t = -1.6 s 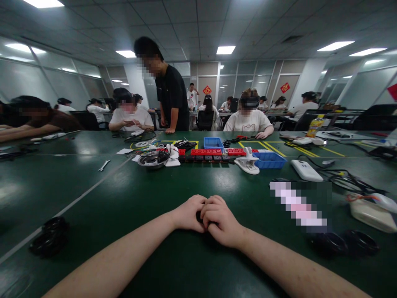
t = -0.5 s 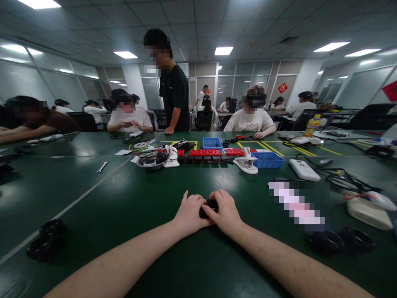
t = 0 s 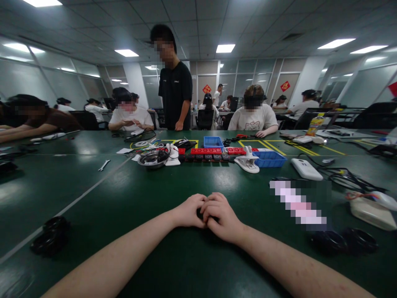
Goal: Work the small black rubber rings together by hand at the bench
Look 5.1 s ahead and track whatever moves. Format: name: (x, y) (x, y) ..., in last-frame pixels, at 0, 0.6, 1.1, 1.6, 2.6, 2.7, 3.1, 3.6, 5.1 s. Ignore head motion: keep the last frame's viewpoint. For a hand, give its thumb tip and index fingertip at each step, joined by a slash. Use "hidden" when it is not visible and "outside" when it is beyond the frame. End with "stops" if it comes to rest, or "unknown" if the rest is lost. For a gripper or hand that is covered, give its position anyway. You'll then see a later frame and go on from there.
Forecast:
black threaded ring: (201, 214) (206, 213) (205, 210) (201, 215) (206, 212) (206, 212) (206, 211) (201, 219) (203, 206)
black cap ring: (206, 214) (212, 208) (212, 205) (205, 214) (213, 207) (213, 207) (212, 208) (205, 218) (213, 202)
left hand: (206, 225)/(209, 218) (214, 230)/(211, 202) (213, 222)/(211, 207) (206, 230)/(214, 215) (214, 222)/(208, 209) (214, 222)/(208, 211) (211, 222)/(208, 210) (207, 236)/(216, 213) (208, 213)/(207, 203)
right hand: (211, 218)/(205, 222) (205, 210)/(209, 201) (205, 206)/(208, 202) (208, 225)/(203, 231) (206, 209)/(210, 203) (206, 209)/(210, 204) (207, 213)/(207, 207) (209, 230)/(208, 236) (210, 202)/(207, 192)

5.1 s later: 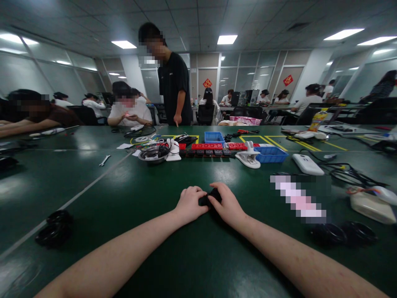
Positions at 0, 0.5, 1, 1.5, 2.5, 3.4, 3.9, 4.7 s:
black threaded ring: (204, 200) (204, 202) (204, 201) (206, 202) (206, 200) (205, 200) (206, 202) (210, 213)
black cap ring: (215, 196) (212, 197) (209, 198) (213, 199) (210, 197) (211, 197) (212, 198) (215, 206)
left hand: (209, 207)/(208, 197) (211, 208)/(210, 196) (210, 209)/(208, 195) (211, 208)/(212, 195) (210, 206)/(207, 199) (211, 214)/(214, 191) (214, 210)/(208, 201) (213, 228)/(219, 197)
right hand: (212, 197)/(209, 186) (214, 194)/(207, 188) (208, 203)/(202, 190) (209, 200)/(204, 194) (209, 201)/(207, 194) (208, 203)/(205, 185) (205, 200)/(209, 195) (213, 207)/(205, 205)

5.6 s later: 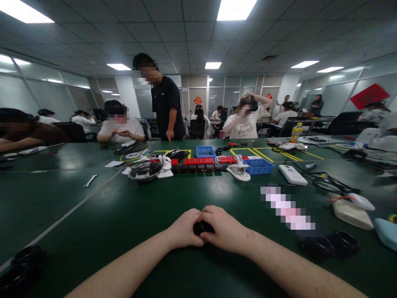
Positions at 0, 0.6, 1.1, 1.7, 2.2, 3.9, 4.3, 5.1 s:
left hand: (203, 241)/(207, 228) (204, 250)/(210, 211) (212, 243)/(204, 226) (205, 248)/(207, 231) (204, 250)/(210, 227) unknown
right hand: (203, 235)/(198, 227) (204, 229)/(198, 222) (200, 225)/(207, 221) (208, 239)/(198, 231) (209, 242)/(195, 243) (206, 228)/(198, 219) (201, 233)/(204, 223) (207, 244)/(199, 250)

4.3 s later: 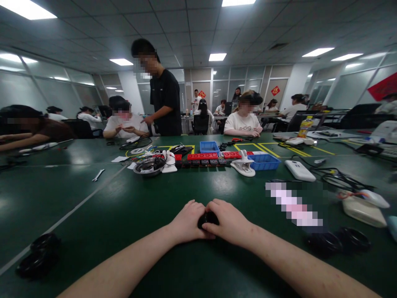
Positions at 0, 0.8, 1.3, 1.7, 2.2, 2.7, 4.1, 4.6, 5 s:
black threaded ring: (204, 222) (199, 223) (206, 226) (206, 224) (202, 228) (204, 230) (202, 229) (208, 233) (206, 227)
black cap ring: (211, 219) (206, 226) (212, 220) (213, 219) (211, 228) (211, 225) (210, 232) (211, 225) (212, 222)
left hand: (214, 239)/(209, 219) (206, 240)/(213, 221) (216, 248)/(213, 213) (216, 242)/(211, 216) (206, 244)/(213, 227) (211, 249)/(217, 215) (206, 243)/(212, 230) (214, 254)/(219, 217) (217, 251)/(216, 220)
right hand: (205, 226)/(208, 217) (211, 237)/(203, 242) (206, 227)/(209, 217) (206, 226)/(208, 218) (214, 236)/(202, 240) (210, 232)/(202, 233) (214, 239)/(202, 246) (211, 219)/(203, 214) (204, 232)/(209, 223)

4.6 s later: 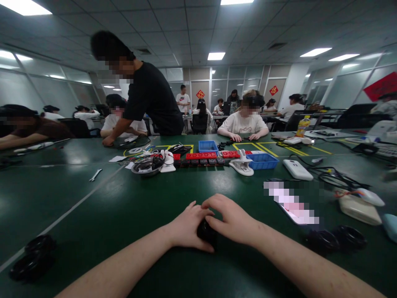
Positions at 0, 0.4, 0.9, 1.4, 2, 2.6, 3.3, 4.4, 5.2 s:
left hand: (212, 254)/(217, 216) (216, 251)/(214, 220) (211, 245)/(213, 221) (206, 249)/(214, 229) (217, 257)/(217, 216) (210, 244)/(210, 227) (206, 255)/(217, 219) (207, 248)/(213, 223) (208, 258)/(216, 218)
right hand: (210, 219)/(201, 214) (202, 232)/(207, 223) (205, 231)/(205, 223) (211, 242)/(203, 250) (202, 237)/(205, 216) (206, 236)/(206, 223) (205, 241)/(197, 233) (209, 240)/(200, 230) (202, 241)/(201, 224)

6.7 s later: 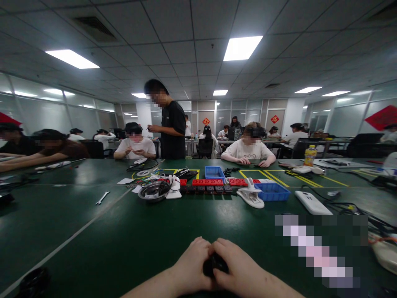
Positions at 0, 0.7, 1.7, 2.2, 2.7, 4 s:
black threaded ring: (211, 268) (211, 263) (210, 255) stops
black cap ring: (218, 262) (225, 240) (228, 244) (230, 245) (219, 246) outside
left hand: (221, 285)/(219, 260) (218, 286)/(215, 260) (210, 251)/(207, 218) unknown
right hand: (221, 273)/(213, 264) (219, 240)/(214, 228) (230, 254)/(220, 235) (230, 255)/(223, 240) (213, 245)/(208, 229) outside

